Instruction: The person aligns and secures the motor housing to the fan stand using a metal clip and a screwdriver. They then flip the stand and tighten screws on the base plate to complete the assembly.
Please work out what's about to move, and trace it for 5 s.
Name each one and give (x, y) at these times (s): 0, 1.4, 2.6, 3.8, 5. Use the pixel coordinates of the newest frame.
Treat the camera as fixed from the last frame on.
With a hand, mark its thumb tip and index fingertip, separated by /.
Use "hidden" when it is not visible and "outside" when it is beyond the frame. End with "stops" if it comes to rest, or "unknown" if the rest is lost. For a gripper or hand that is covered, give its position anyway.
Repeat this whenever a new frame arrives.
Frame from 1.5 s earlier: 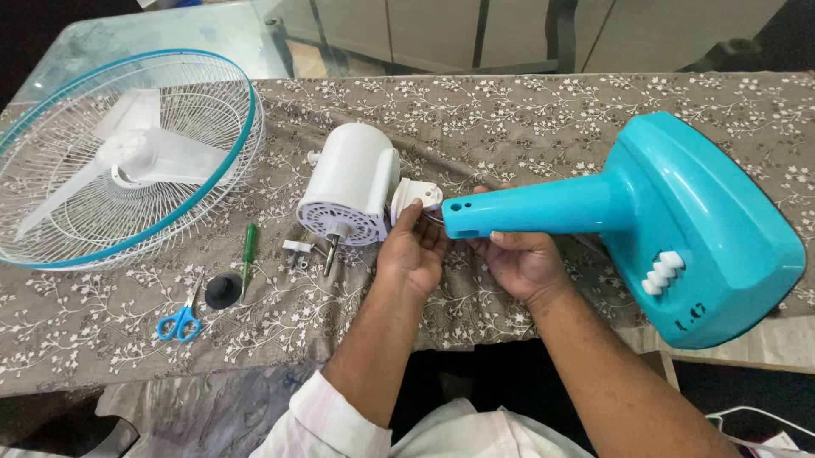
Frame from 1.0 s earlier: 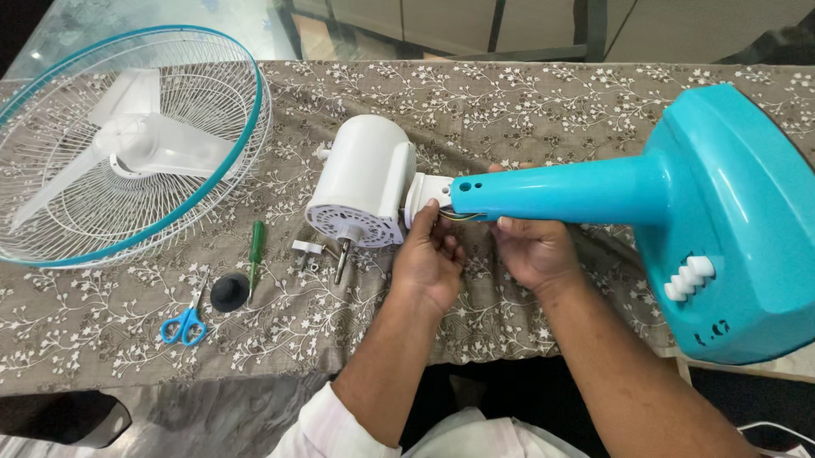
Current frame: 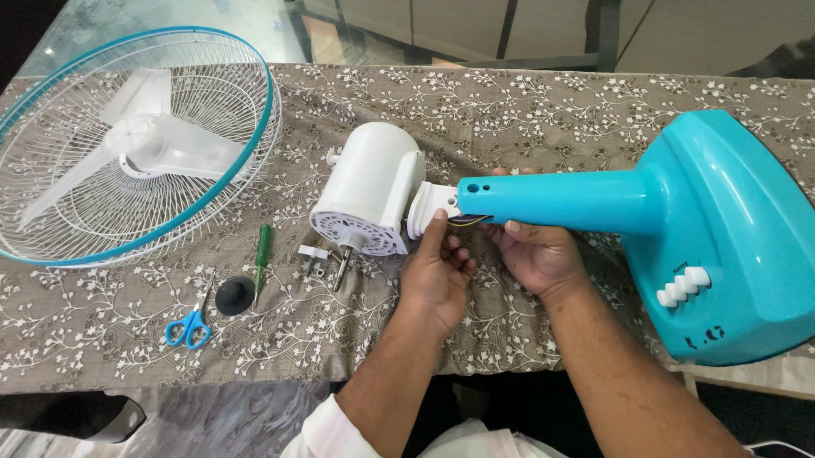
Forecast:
left hand: (440, 214)/(448, 231) (460, 228)/(462, 228) (455, 224)/(458, 222) (438, 212)/(442, 214) (429, 206)/(449, 213)
right hand: (511, 225)/(522, 173) (551, 206)/(512, 200) (549, 205)/(502, 198) (558, 212)/(500, 195) (544, 212)/(493, 198)

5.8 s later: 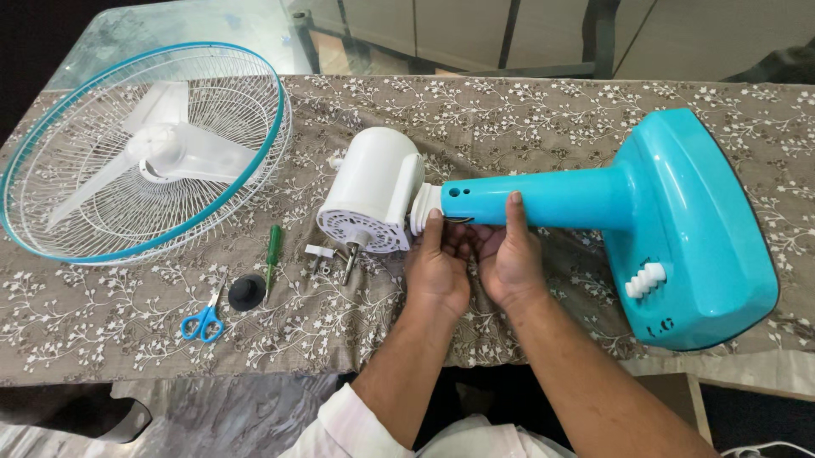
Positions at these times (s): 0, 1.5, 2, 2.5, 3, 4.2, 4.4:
white motor housing: (372, 191) (374, 195) (378, 197) (388, 201) stops
left hand: (435, 212)/(442, 212) (337, 226)/(347, 265) (370, 245)/(391, 274) (383, 257)/(409, 277) (407, 276)/(405, 294) (316, 285)/(311, 275) (315, 286)/(306, 282)
right hand: (520, 195)/(486, 196) (530, 198)/(484, 195) (550, 199)/(487, 193) (566, 199)/(494, 189) (559, 200)/(499, 195) (344, 310)/(337, 285) (342, 314)/(336, 301)

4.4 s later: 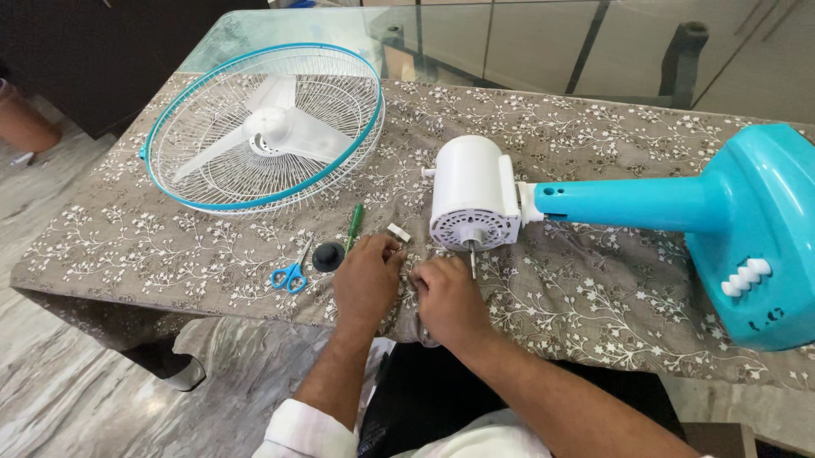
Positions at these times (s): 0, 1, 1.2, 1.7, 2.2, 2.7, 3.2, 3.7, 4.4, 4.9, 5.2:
turquoise fan stand: (719, 216) (719, 216) (719, 216) (736, 217) stops
long metal bolt: hidden (560, 220) (573, 191) hidden hidden hidden hidden hidden hidden hidden hidden
left hand: (401, 254)/(392, 249) (410, 216)/(408, 216) (418, 217)/(414, 216) (420, 215)/(415, 216) (419, 216)/(415, 216) (420, 216)/(415, 217) (419, 215)/(416, 216) (422, 216)/(417, 215) (419, 215)/(416, 215) (418, 217)/(416, 218) (406, 231)/(402, 231)
right hand: (419, 284)/(414, 272) (551, 221)/(564, 204) (568, 192)/(585, 183) (549, 191)/(550, 180) (546, 194)/(547, 184) (547, 191)/(553, 185) (543, 192)/(543, 184) (545, 200)/(541, 180) (556, 220)/(545, 179) (569, 201)/(557, 174) (550, 207)/(560, 181)

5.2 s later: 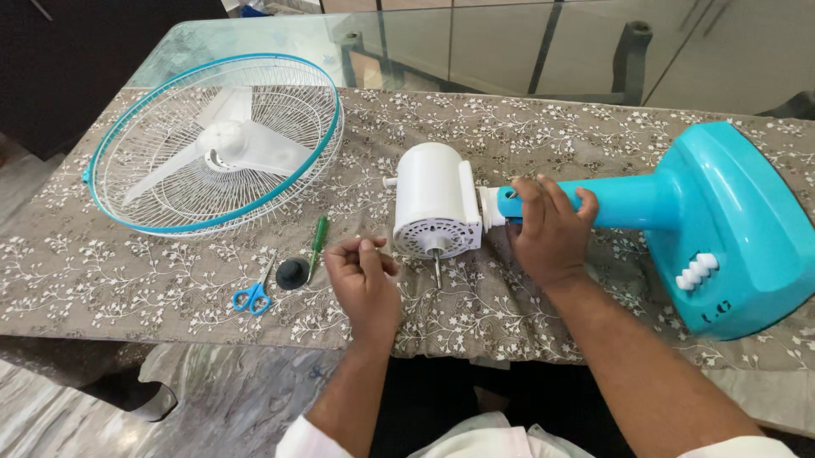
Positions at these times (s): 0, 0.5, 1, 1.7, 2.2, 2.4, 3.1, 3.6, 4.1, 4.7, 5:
turquoise fan stand: (688, 214) (688, 210) (690, 204) (688, 192) (682, 187) (683, 192) (680, 193) (680, 196) (682, 198) (686, 189) (680, 184)
white motor housing: (436, 201) (436, 201) (435, 199) (434, 200) (435, 194) (434, 196) (432, 196) (424, 157) (419, 175) stops
long metal bolt: hidden hidden (528, 179) (565, 166) (559, 164) (561, 169) (540, 162) (538, 160) (540, 162) (537, 155) (532, 153)
left hand: (368, 243)/(364, 243) (521, 271)/(521, 261) (479, 207)/(513, 233) (497, 221)/(515, 223) (474, 220)/(508, 227) (473, 215)/(509, 224) (504, 217)/(529, 238) (518, 235)/(488, 164) (488, 224)/(475, 192) (484, 213)/(482, 180) (483, 210)/(479, 186)
right hand: (512, 210)/(518, 184) (519, 228)/(518, 180) (523, 185)/(529, 172) (563, 173)/(569, 163) (561, 173)/(567, 164) (563, 168)/(569, 168) (547, 166)/(558, 173) (547, 166)/(558, 175) (545, 166)/(555, 175) (538, 161)/(552, 166) (537, 157)/(549, 168)

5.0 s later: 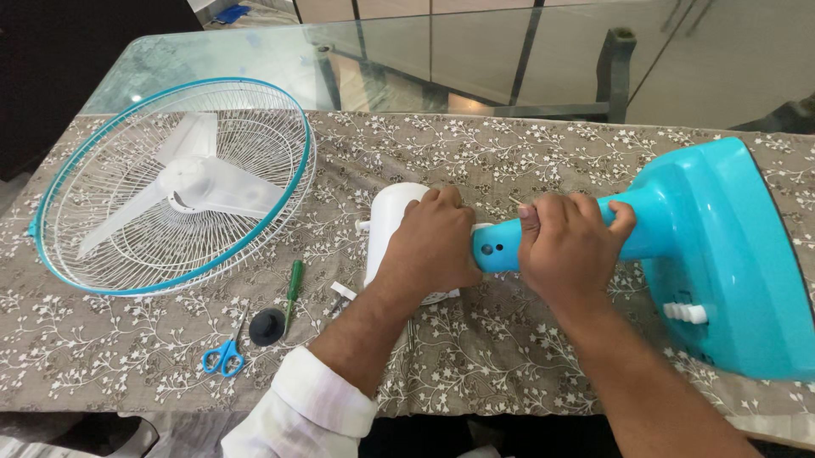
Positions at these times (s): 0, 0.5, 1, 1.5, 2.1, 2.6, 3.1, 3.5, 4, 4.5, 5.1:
long metal bolt: (517, 201) (522, 212) hidden hidden hidden hidden hidden hidden (523, 217) (500, 232) hidden
left hand: (467, 265)/(461, 237) (472, 273)/(460, 238) (473, 274)/(460, 239) (473, 272)/(462, 235) (477, 270)/(473, 230) (473, 275)/(467, 233) (480, 279)/(470, 229) (487, 280)/(466, 229) (487, 279)/(470, 230) (486, 267)/(470, 232) (486, 265)/(468, 234)
right hand: (523, 207)/(537, 216) (532, 207)/(536, 204) (522, 256)/(521, 227) (529, 244)/(518, 216) (532, 244)/(521, 218) (532, 243)/(517, 212) (532, 236)/(518, 209) (506, 270)/(512, 210) (527, 221)/(520, 212) (502, 225)/(508, 215) (485, 249)/(492, 240)

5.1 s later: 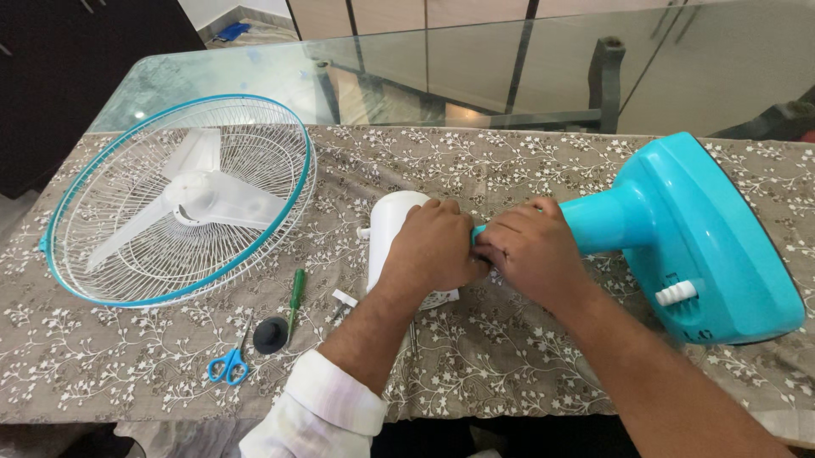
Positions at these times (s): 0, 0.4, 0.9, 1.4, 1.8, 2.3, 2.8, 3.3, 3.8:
white motor housing: (388, 232) (387, 233) (408, 276) stops
small metal nut: hidden hidden hidden hidden hidden hidden hidden (515, 337) (550, 336)
green-handled screwdriver: (294, 300) (294, 300) (294, 300) (294, 300) (294, 300) (296, 304) (294, 313) (298, 319) (298, 319)
left hand: (480, 267)/(462, 238) (482, 271)/(464, 235) (486, 238)/(478, 226) (472, 377)/(492, 358) (456, 361)/(455, 340) (287, 327)/(276, 327) (297, 327)/(289, 324) (492, 327)/(509, 332) (502, 283)/(491, 255)
right hand: (478, 252)/(484, 243) (505, 265)/(512, 258) (499, 350)/(506, 339) (499, 359)/(510, 352) (500, 361)/(510, 356) (501, 357)/(510, 353) (499, 358)/(506, 351) (522, 343)/(524, 334) (553, 337)/(553, 336)

